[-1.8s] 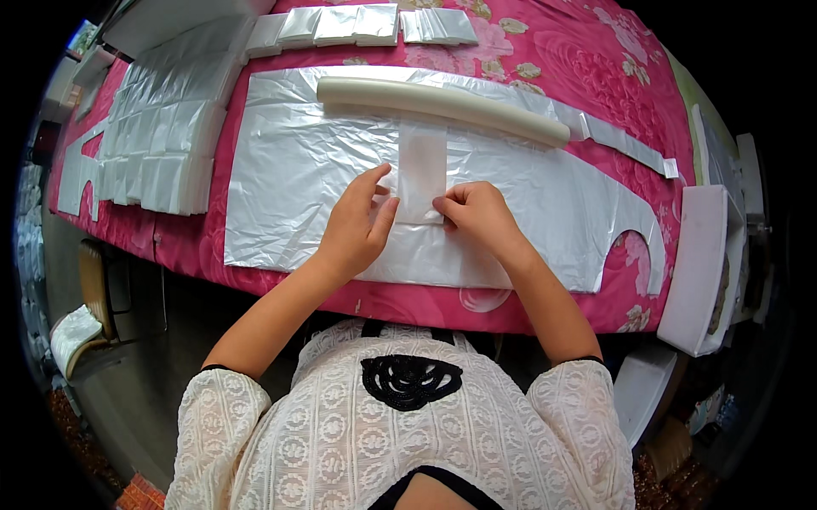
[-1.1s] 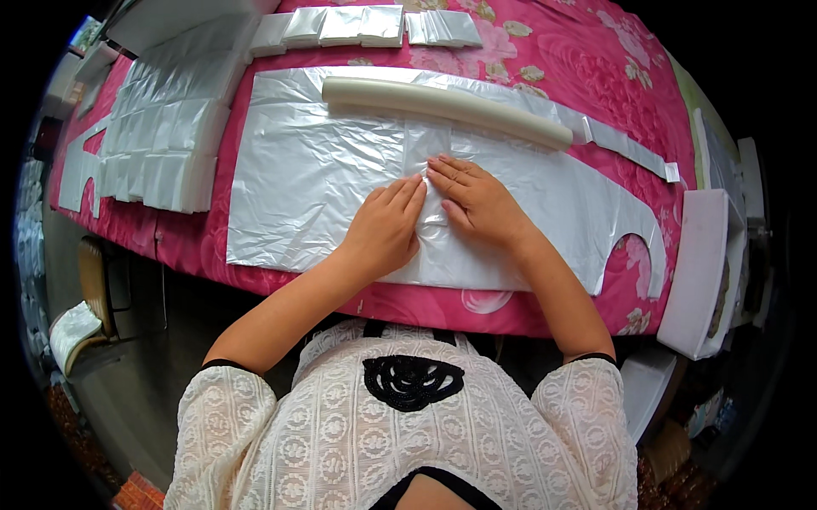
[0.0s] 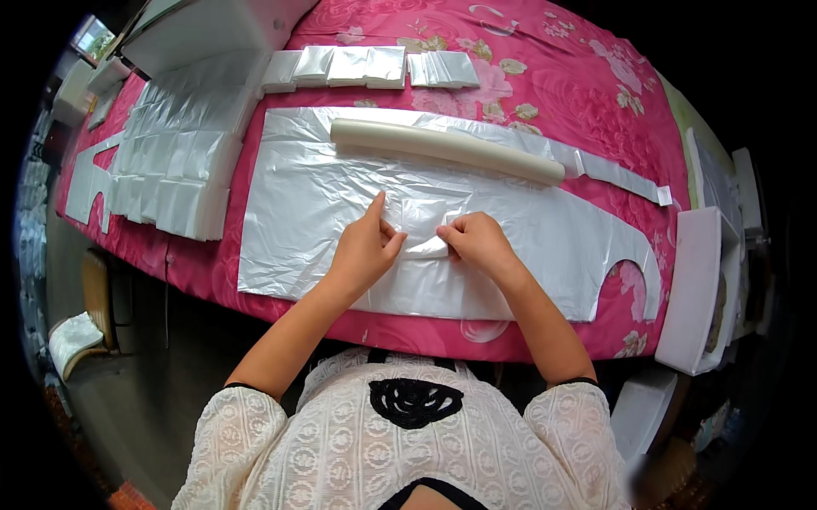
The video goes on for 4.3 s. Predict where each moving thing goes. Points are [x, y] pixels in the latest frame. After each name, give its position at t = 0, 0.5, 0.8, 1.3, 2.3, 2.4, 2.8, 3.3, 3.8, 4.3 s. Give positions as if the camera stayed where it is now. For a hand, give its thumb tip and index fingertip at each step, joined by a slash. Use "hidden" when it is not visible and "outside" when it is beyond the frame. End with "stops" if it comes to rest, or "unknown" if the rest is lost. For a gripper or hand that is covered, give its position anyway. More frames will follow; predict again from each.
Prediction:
cream plastic tube: [451, 145] [451, 145] [451, 145] [451, 145] [446, 173] [456, 183] [611, 230] [482, 247] [495, 254] [514, 257]
thin white plastic apron: [389, 198] [389, 198] [389, 198] [389, 198] [389, 198] [389, 198] [389, 198] [389, 198] [389, 198] [523, 245]
left hand: [402, 237]/[382, 193] [450, 271]/[425, 200] [425, 268]/[403, 213] [326, 335]/[334, 332] [344, 304]/[345, 275] [351, 290]/[355, 261] [394, 318]/[407, 292] [460, 287]/[464, 235] [495, 286]/[508, 234] [529, 289]/[523, 239]
right hand: [438, 230]/[448, 250] [437, 236]/[447, 249] [447, 241]/[454, 219] [311, 340]/[301, 303] [470, 174]/[474, 139] [478, 217]/[478, 177] [599, 250]/[622, 235] [481, 280]/[494, 254] [640, 266]/[647, 255] [549, 282]/[559, 279]

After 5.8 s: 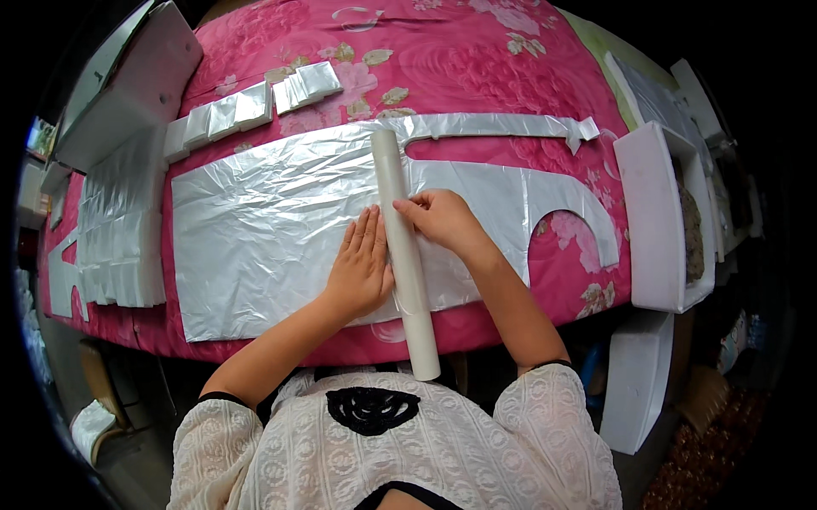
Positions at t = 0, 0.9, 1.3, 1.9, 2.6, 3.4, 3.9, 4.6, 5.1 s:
cream plastic tube: [403, 249] [403, 249] [403, 249] [308, 260] [202, 270] [194, 277] [246, 263] [293, 307] [277, 370]
thin white plastic apron: [370, 223] [345, 198] [319, 217] [293, 222] [240, 230] [248, 206] [285, 204] [327, 261] [392, 196]
left hand: [387, 265]/[380, 216] [394, 263]/[385, 217] [386, 286]/[380, 234] [233, 339]/[220, 304] [239, 365]/[220, 351] [231, 381]/[256, 354] [260, 327]/[276, 323] [288, 376]/[294, 377] [253, 430]/[267, 420]
right hand: [397, 206]/[409, 217] [245, 201]/[252, 150] [219, 318]/[195, 272] [282, 355]/[258, 327] [189, 300]/[172, 278] [177, 273]/[187, 245] [226, 282]/[241, 253] [296, 197]/[311, 203] [408, 101]/[410, 107]

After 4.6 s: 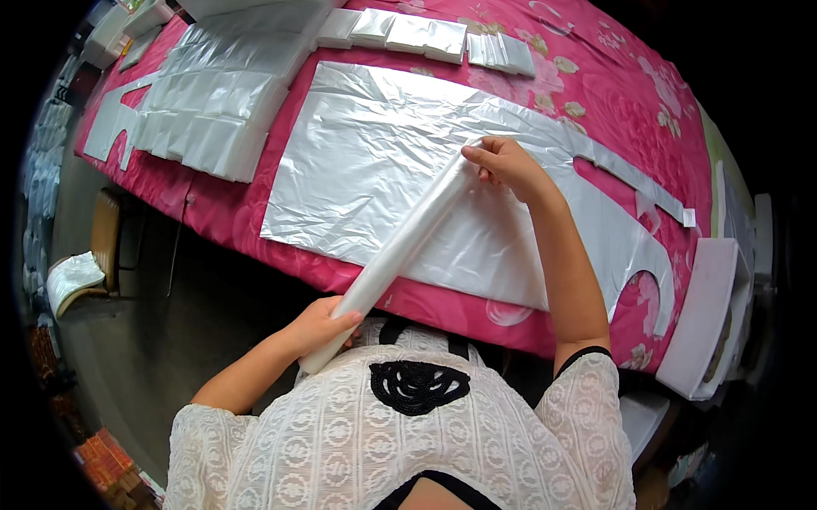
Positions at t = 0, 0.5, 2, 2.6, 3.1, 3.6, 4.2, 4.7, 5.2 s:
cream plastic tube: [402, 249] [349, 304] [587, 184] [498, 141] [505, 123] stops
thin white plastic apron: [428, 217] [508, 185] [472, 196] [462, 206] [463, 212] [462, 219] [473, 175] stops
left hand: [361, 317]/[361, 318] [293, 359]/[307, 352] [443, 323]/[461, 260] [450, 334]/[464, 280] [422, 314]/[437, 297] [426, 283]/[456, 235] [448, 203]/[446, 176] [464, 262]/[462, 202] [457, 236]/[462, 188]
right hand: [464, 147]/[470, 159] [576, 118]/[573, 123] [579, 204]/[590, 175] [504, 155]/[495, 125] [478, 240]/[461, 215] [469, 245]/[459, 224] [481, 207]/[479, 215] [472, 215]/[482, 210] [476, 215]/[476, 178]

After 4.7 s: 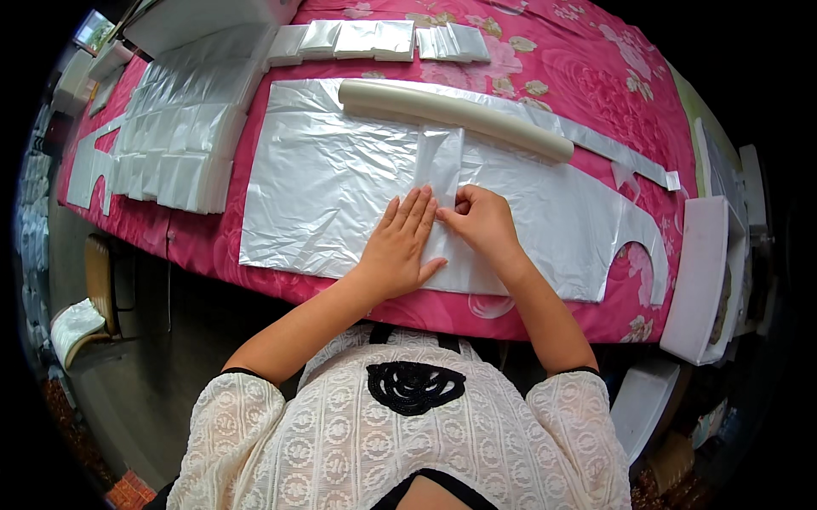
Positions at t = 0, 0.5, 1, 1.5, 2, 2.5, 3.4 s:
thin white plastic apron: [439, 176] [438, 176] [440, 174] [436, 219] [432, 196] [441, 196] hidden
left hand: [442, 259]/[431, 200] [431, 234]/[428, 186] [412, 214]/[429, 188] [414, 261]/[428, 229] [416, 206]/[395, 165] [453, 232]/[434, 168] [365, 286]/[373, 286]
right hand: [443, 212]/[453, 205] [447, 212]/[441, 174] [467, 193]/[441, 173] [456, 246]/[444, 232] [447, 200]/[454, 216] [446, 199]/[453, 218] [391, 220]/[398, 177]

